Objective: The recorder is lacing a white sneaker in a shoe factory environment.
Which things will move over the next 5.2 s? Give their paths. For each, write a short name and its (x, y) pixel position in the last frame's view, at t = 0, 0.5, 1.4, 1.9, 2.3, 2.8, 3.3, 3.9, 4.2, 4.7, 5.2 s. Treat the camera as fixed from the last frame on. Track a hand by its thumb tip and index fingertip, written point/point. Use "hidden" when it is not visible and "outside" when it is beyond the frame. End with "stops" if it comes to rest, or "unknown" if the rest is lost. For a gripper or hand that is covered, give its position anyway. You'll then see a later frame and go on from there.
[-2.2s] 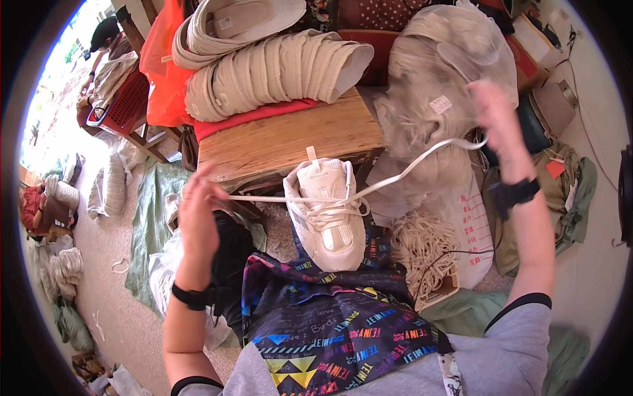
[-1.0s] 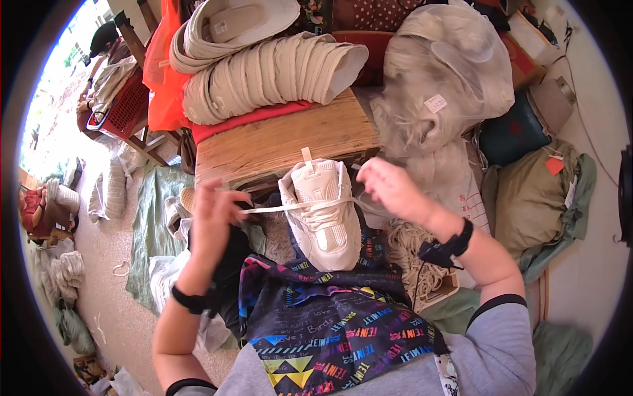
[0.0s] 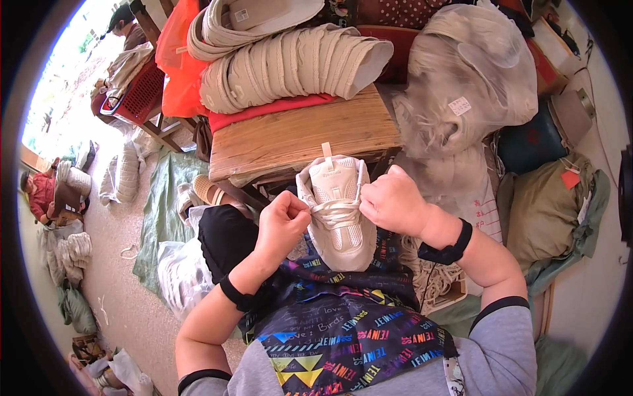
left hand: (307, 213)/(303, 210) (308, 208)/(309, 197) (288, 169)/(299, 170) (285, 199)/(291, 192) (297, 203)/(300, 194) (299, 212)/(301, 206) (313, 217)/(315, 212) (323, 206)/(320, 202) (322, 201)/(319, 199) (329, 200)/(326, 197) (330, 199)/(328, 195)
right hand: (364, 203)/(373, 203) (370, 194)/(362, 183) (353, 191)/(352, 186) (346, 195)/(337, 182) (345, 202)/(337, 187) (349, 194)/(346, 182) (329, 193)/(327, 183) (335, 181)/(337, 173) (351, 187)/(354, 179) (353, 195)/(357, 191) (350, 198)/(354, 189)

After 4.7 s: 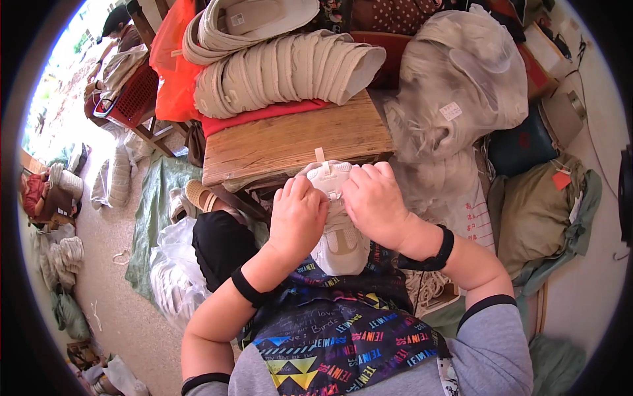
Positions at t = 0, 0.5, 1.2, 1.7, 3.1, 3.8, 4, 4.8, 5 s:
left hand: (323, 204)/(320, 201) (324, 203)/(322, 199) (326, 196)/(326, 189) (211, 185)/(209, 178) (317, 240)/(314, 237) (329, 193)/(320, 187) (306, 188)/(301, 187) (165, 192)/(165, 197) (223, 197)/(212, 183)
right hand: (346, 199)/(350, 196) (344, 202)/(347, 193) (339, 197)/(342, 188) (412, 162)/(414, 159) (460, 126)/(464, 125) (357, 220)/(365, 211) (361, 220)/(368, 217) (356, 197)/(354, 192) (351, 195)/(349, 188)

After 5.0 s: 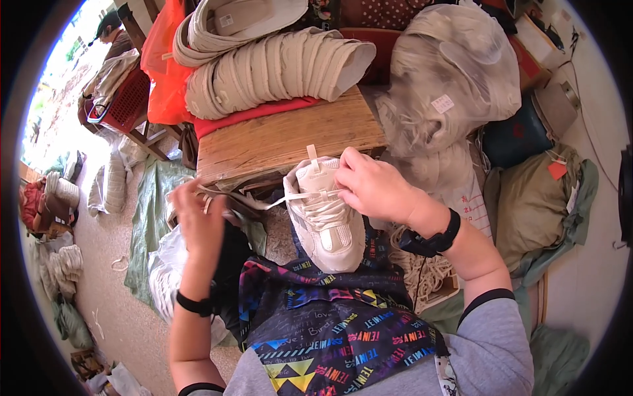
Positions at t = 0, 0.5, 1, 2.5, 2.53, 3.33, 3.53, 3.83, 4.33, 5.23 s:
left hand: (215, 199)/(203, 186) (298, 213)/(290, 206) (266, 193)/(265, 211) (281, 200)/(284, 199) (286, 203)/(288, 202) (296, 208)/(289, 206) (294, 203)/(294, 189) (301, 205)/(296, 201) (322, 194)/(322, 192) (308, 206)/(306, 199)
right hand: (344, 192)/(342, 184) (337, 200)/(337, 194) (336, 193)/(340, 191) (355, 188)/(355, 191) (354, 189)/(355, 193) (356, 195)/(356, 191) (353, 182)/(347, 177) (356, 190)/(352, 180) (329, 170)/(333, 175) (353, 132)/(344, 127)

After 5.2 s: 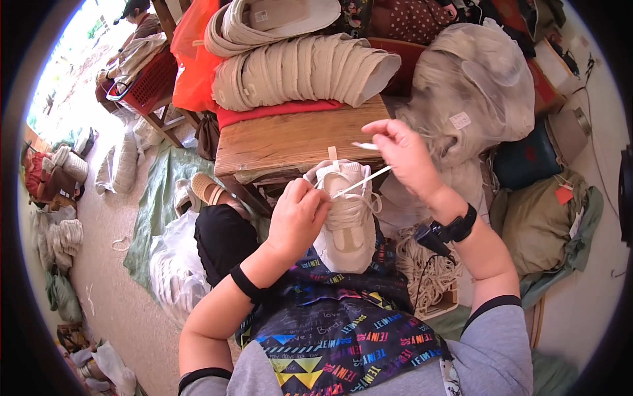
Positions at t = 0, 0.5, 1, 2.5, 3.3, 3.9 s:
left hand: (324, 205)/(323, 198) (291, 191)/(297, 184) (184, 167)/(188, 151) (222, 177)/(225, 169) (302, 201)/(298, 203) (311, 199)/(312, 190)
right hand: (375, 139)/(366, 133) (467, 117)/(459, 102) (360, 200)/(367, 193) (451, 149)/(450, 143) (373, 187)/(376, 183) (375, 187)/(365, 178)

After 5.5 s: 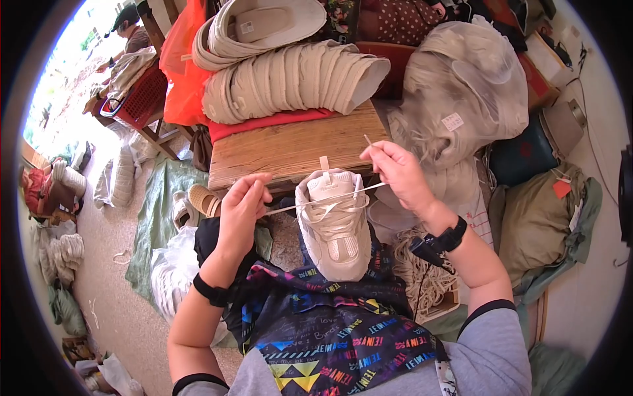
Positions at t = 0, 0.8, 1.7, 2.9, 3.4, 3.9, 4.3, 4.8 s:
white sneaker upper: (334, 225) (334, 225) (335, 224) (340, 225) (305, 82) (289, 24) (306, 14) (279, 19)
short stack of nested white shoe uppers: (258, 31) (258, 31) (258, 31) (258, 31) (258, 31) (239, 46) (259, 32) (239, 42)
left hand: (262, 176)/(273, 172) (293, 211)/(289, 213) (301, 207)/(302, 198) (325, 208)/(303, 176) (229, 222)/(214, 193) (187, 273)/(193, 272) (195, 247)/(197, 247) (201, 231)/(196, 226)
right hand: (370, 152)/(362, 161) (367, 192)/(375, 201) (362, 196)/(357, 184) (357, 171)/(339, 181) (331, 81)/(319, 70) (268, 54)/(276, 40) (307, 29)/(320, 36) (280, 36)/(282, 37)

